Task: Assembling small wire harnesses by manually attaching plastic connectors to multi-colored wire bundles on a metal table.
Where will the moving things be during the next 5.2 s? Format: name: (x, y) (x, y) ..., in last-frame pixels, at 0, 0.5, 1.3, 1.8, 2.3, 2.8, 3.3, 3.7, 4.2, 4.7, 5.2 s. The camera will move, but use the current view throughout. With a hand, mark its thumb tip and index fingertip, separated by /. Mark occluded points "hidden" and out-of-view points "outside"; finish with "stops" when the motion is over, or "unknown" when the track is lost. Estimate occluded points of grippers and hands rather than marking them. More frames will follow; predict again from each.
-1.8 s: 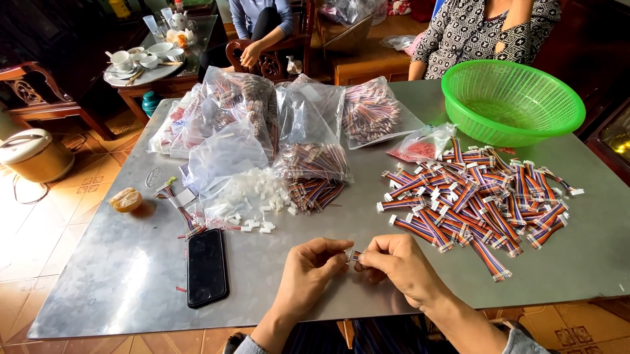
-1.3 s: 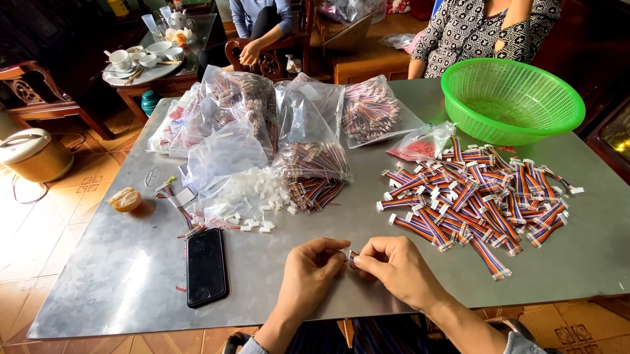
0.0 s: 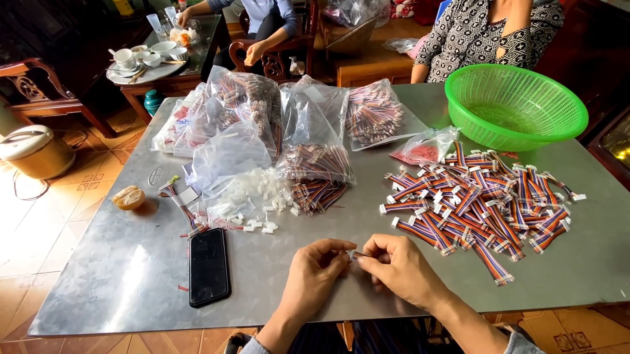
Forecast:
multicolored ribbon wire bundle: (362, 257) (363, 259) (368, 259) (362, 258) (358, 262) (360, 260) (412, 229) (395, 238) (390, 242) (397, 237) (405, 232)
white plastic connector: (350, 255) (351, 254) (349, 254) (351, 252) (352, 255) (351, 253) (400, 221) hidden hidden hidden (384, 232)
multicolored ribbon wire bundle: hidden hidden hidden hidden hidden hidden hidden hidden (355, 221) (353, 229) (333, 252)
left hand: (346, 254)/(355, 250) (345, 254)/(356, 248) (343, 253)/(353, 249) (344, 246)/(349, 256) (349, 251)/(349, 264) (345, 247)/(342, 265) (330, 219)/(316, 192) (310, 193)/(308, 203) (318, 235)/(316, 219) (349, 259)/(348, 258) (319, 262)/(326, 244)
right hand: (360, 262)/(369, 269) (356, 265)/(364, 273) (355, 262)/(360, 268) (352, 261)/(357, 270) (354, 256)/(356, 267) (350, 259)/(355, 272) (393, 237)/(408, 230) (375, 245)/(391, 238) (373, 246)/(387, 243) (389, 233)/(393, 237) (385, 231)/(386, 230)

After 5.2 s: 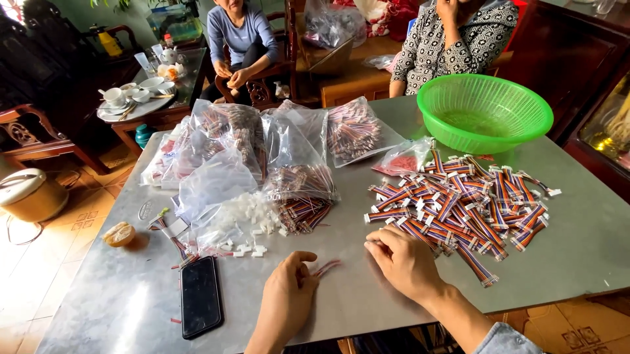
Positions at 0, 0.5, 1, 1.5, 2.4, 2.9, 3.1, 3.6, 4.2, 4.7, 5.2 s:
white plastic connector: (368, 245) (380, 234) stops
multicolored ribbon wire bundle: (323, 269) (348, 254) (348, 257) (351, 273) (356, 296) (341, 270) (343, 267) (352, 263) (352, 263) (355, 261) (350, 265)
left hand: (309, 281)/(315, 262) (341, 277)/(334, 253) (346, 275)/(333, 249) (342, 279)/(339, 257) (341, 270)/(339, 274) (329, 262)/(325, 278) (334, 267)/(330, 260) (263, 259)/(260, 255) (324, 263)/(319, 266) (327, 258)/(334, 252) (330, 260)/(336, 254)
right hand: (370, 244)/(371, 243) (340, 266)/(346, 279) (340, 269)/(345, 277) (344, 268)/(350, 276) (340, 281)/(352, 294) (333, 271)/(333, 282) (337, 267)/(339, 279) (347, 263)/(348, 273) (346, 262)/(352, 274) (350, 261)/(349, 269) (346, 266)/(346, 275)

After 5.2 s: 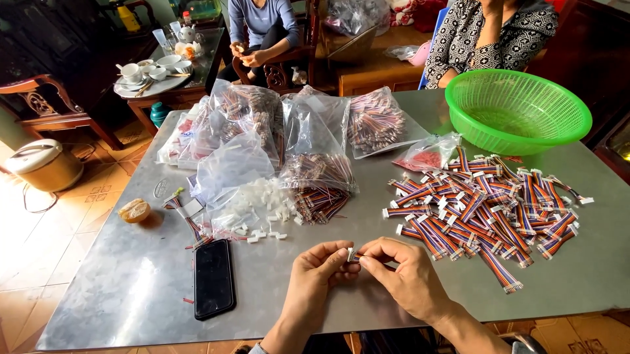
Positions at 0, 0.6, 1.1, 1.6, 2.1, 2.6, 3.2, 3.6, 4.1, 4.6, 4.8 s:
multicolored ribbon wire bundle: (366, 259) (367, 263) (372, 267) (366, 265) (372, 265) (366, 265) (366, 265) (363, 273) (366, 267) (403, 242) (416, 233)
white plastic connector: (349, 255) (356, 260) (359, 264) (355, 264) (356, 263) (355, 263) (354, 261) (355, 263) (353, 260) (383, 234) (398, 227)
left hand: (346, 251)/(352, 246) (352, 256)/(357, 251) (354, 266)/(360, 257) (352, 265)/(358, 260) (351, 265)/(358, 258) (350, 263)/(357, 258) (350, 253)/(353, 268) (353, 259)/(350, 275) (348, 253)/(345, 273) (341, 236)/(332, 223) (337, 222)/(329, 207)
right hand: (364, 259)/(363, 268) (365, 262)/(373, 278) (370, 267)/(373, 279) (365, 264)/(368, 273) (365, 270)/(371, 279) (363, 265)/(366, 274) (359, 262)/(360, 272) (358, 262)/(361, 277) (353, 266)/(358, 280) (387, 240)/(395, 245) (399, 235)/(410, 233)

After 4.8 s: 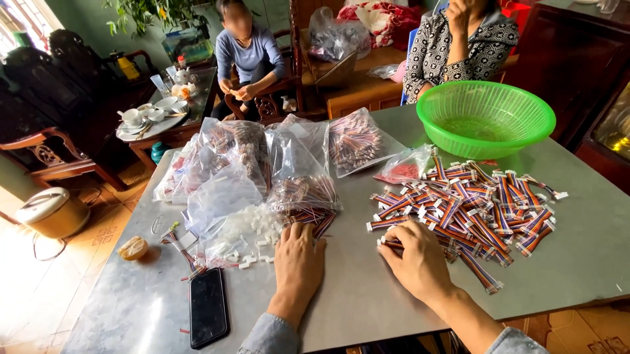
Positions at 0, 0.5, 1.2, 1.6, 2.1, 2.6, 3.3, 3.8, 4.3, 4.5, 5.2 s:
multicolored ribbon wire bundle: (393, 245) (390, 247) (382, 259) stops
white plastic connector: (380, 241) (378, 243) (369, 250) stops
multicolored ribbon wire bundle: hidden (323, 239) (342, 270) (353, 280) (346, 306) (354, 310) (349, 275) stops
white plastic connector: hidden hidden hidden hidden hidden hidden hidden (304, 264) (328, 269) stops
left hand: (323, 241)/(314, 227) (308, 254)/(312, 245) (342, 287)/(326, 258) (354, 301)/(341, 265) (338, 284)/(334, 289) (338, 283)/(335, 289) (276, 264)/(271, 246) (302, 270)/(301, 273) (325, 269)/(331, 261) (325, 269)/(332, 263) (327, 271)/(335, 265)
right hand: (380, 249)/(391, 245) (372, 250)/(388, 245) (337, 284)/(336, 286) (347, 274)/(349, 278) (333, 291)/(338, 301) (336, 294)/(349, 305) (343, 276)/(343, 286) (344, 272)/(351, 285) (344, 273)/(342, 280) stops

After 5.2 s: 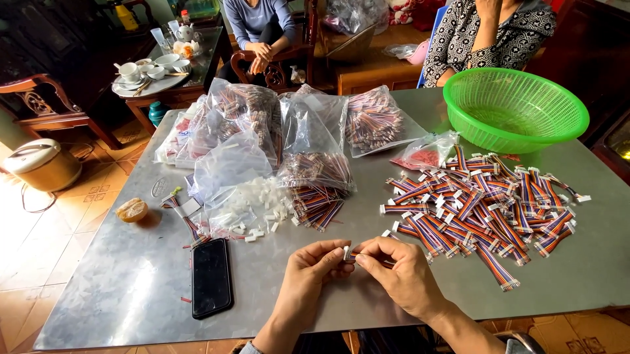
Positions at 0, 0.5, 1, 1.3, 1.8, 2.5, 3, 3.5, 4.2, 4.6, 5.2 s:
left hand: (342, 251)/(349, 245) (342, 251)/(350, 245) (346, 255)/(354, 249) (346, 263)/(354, 252) (344, 261)/(352, 253) (344, 261)/(354, 253) (345, 261)/(353, 254) (345, 262)/(353, 255) (347, 253)/(348, 268) (345, 250)/(343, 270) (344, 248)/(341, 267)
right hand: (359, 258)/(358, 264) (359, 257)/(358, 265) (361, 259)/(367, 275) (366, 262)/(373, 277) (361, 260)/(365, 274) (358, 266)/(363, 276) (358, 265)/(362, 273) (359, 265)/(361, 272) (353, 260)/(355, 272) (354, 261)/(355, 271) (350, 265)/(361, 280)

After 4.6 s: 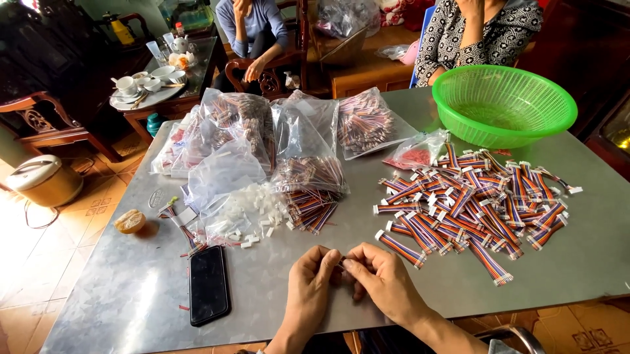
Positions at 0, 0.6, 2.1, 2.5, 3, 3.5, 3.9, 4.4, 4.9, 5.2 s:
multicolored ribbon wire bundle: (350, 265) (351, 265) (369, 252) (370, 254) (368, 256) (360, 265) (389, 242) hidden hidden hidden
white plastic connector: (342, 261) (339, 258) (354, 245) (356, 249) (354, 250) (363, 241) (371, 233) (371, 235) (371, 236) hidden
multicolored ribbon wire bundle: hidden hidden hidden hidden (326, 235) (345, 248) (345, 236) (356, 248) (361, 255) (363, 260)
left hand: (336, 252)/(336, 271) (335, 250)/(333, 269) (332, 246)/(322, 240) (321, 231)/(312, 229) (317, 262)/(327, 256) (345, 259)/(343, 268) (342, 256)/(338, 250) (352, 263)/(337, 255) (357, 270)/(343, 253) (361, 278)/(348, 257)
right hand: (345, 262)/(347, 272) (342, 266)/(353, 281) (355, 251)/(361, 264) (361, 257)/(363, 263) (358, 259)/(360, 263) (348, 270)/(357, 281) (367, 242)/(373, 230) (350, 260)/(358, 266) (353, 255)/(361, 262) (357, 252)/(361, 258)

